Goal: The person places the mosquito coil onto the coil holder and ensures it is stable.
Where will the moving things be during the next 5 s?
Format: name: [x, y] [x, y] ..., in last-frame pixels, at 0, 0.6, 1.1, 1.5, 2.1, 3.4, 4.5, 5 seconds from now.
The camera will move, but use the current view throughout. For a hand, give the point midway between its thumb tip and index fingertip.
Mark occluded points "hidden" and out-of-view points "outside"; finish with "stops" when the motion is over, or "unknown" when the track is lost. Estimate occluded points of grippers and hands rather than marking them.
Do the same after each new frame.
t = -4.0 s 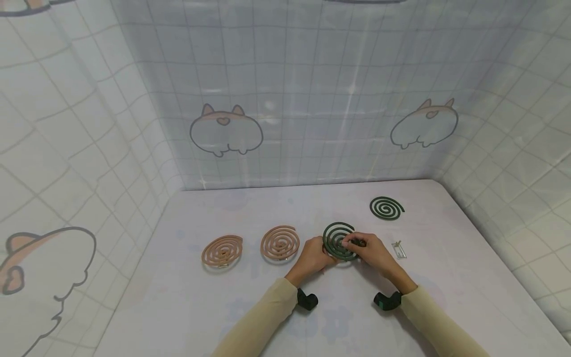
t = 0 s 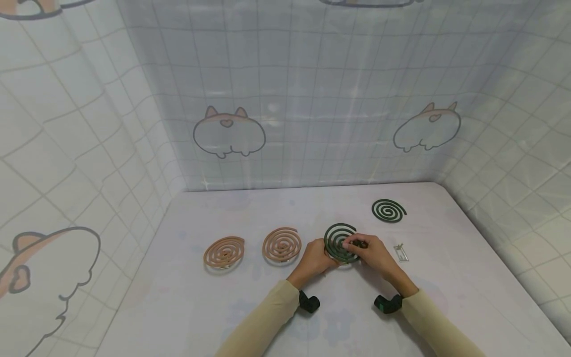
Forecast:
left hand: [332, 261] [331, 262] [332, 261] [332, 262] [332, 260] [328, 248] stops

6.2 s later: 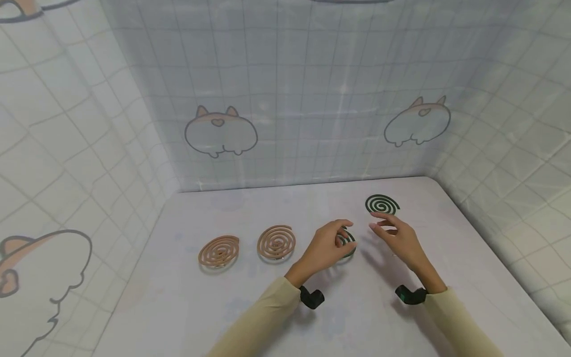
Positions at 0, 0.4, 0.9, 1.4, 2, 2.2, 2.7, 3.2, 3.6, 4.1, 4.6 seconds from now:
left hand: [349, 235] [358, 234] [369, 238] [377, 246] [390, 255] [395, 257] [397, 258] [392, 250] [387, 245] stops
right hand: [365, 220] [370, 217] [378, 215] [385, 213] [391, 209] [392, 208] [394, 204] [391, 203] [390, 203] [388, 203] [386, 205]

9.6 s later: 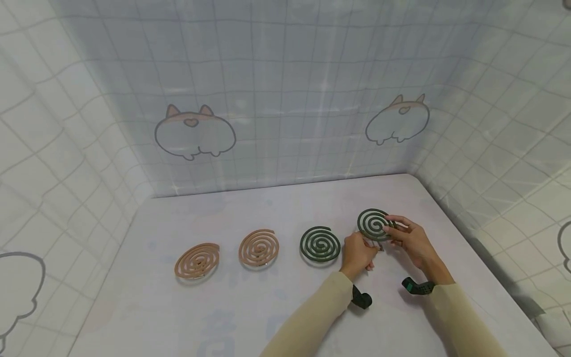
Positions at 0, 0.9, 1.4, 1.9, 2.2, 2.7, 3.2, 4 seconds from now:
right hand: [379, 224] [379, 229] [378, 230] [378, 229] [377, 232] stops

